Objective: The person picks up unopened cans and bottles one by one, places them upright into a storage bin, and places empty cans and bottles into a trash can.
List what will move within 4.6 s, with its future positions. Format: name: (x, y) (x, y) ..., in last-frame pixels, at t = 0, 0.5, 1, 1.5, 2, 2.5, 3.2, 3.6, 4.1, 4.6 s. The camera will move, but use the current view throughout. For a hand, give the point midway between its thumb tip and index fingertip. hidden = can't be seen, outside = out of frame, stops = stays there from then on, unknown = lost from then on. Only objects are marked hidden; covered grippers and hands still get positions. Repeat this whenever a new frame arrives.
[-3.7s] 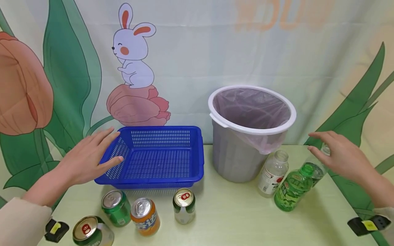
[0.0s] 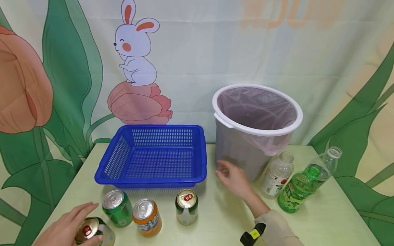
green and silver can with gold top: (96, 233) (96, 233) (96, 233) (96, 233) (98, 234) (98, 233) (95, 228) (89, 219) (81, 203) (86, 193)
left hand: (109, 210) (111, 214) (109, 219) (109, 220) (108, 222) (107, 222) (104, 216) (99, 210) (92, 193) (95, 183)
right hand: (210, 162) (203, 160) (200, 158) (198, 159) stops

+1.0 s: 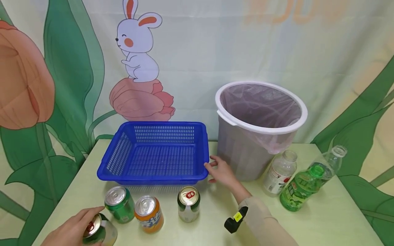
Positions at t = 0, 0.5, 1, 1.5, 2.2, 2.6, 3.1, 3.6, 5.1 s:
green and silver can with gold top: (100, 230) (100, 230) (100, 231) (100, 229) (97, 225) (91, 215) (84, 200) (88, 189) (113, 161)
left hand: (111, 215) (111, 216) (111, 218) (110, 218) (106, 212) (102, 206) (94, 190) (97, 179) (120, 156)

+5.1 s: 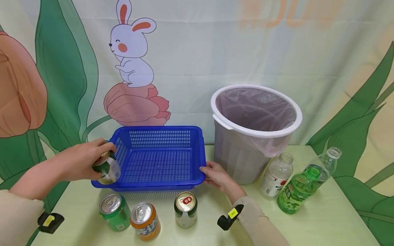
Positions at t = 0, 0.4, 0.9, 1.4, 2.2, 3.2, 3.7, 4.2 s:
green and silver can with gold top: (107, 167) (113, 162) (117, 157) (121, 156) (126, 157) (129, 159) (130, 159) (131, 156)
left hand: (115, 161) (120, 156) (124, 151) (128, 149) (133, 149) (136, 151) (136, 150) (135, 147)

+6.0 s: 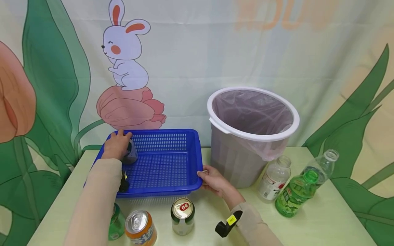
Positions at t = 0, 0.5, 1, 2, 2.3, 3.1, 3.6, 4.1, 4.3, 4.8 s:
left hand: (132, 140) (135, 140) (134, 138) (140, 133) (143, 135) (144, 149) (141, 161) (134, 175) (132, 181) (127, 198)

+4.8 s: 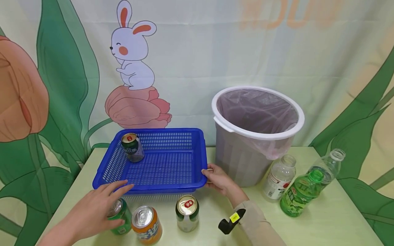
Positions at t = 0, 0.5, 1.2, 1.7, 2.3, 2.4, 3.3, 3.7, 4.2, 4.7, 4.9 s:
green soda can with silver top: (119, 217) (119, 217) (119, 217) (120, 218) (120, 217) (121, 218) (117, 221) (113, 219) (109, 213) (108, 206) (108, 202)
left hand: (133, 194) (131, 205) (129, 207) (129, 206) (129, 207) (129, 207) (126, 210) (122, 208) (118, 202) (118, 196) (116, 193)

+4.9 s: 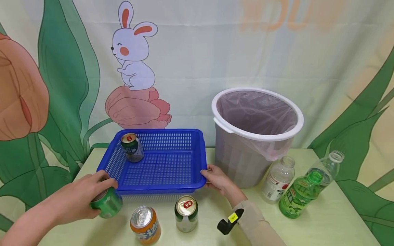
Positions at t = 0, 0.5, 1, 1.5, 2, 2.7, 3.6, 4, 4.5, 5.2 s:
green soda can with silver top: (107, 202) (105, 192) (108, 181) (111, 173) (117, 169) (122, 166) (125, 163) (126, 162) (127, 163) (129, 164)
left hand: (116, 192) (114, 183) (116, 174) (120, 167) (124, 162) (129, 159) (131, 156) (132, 155) stops

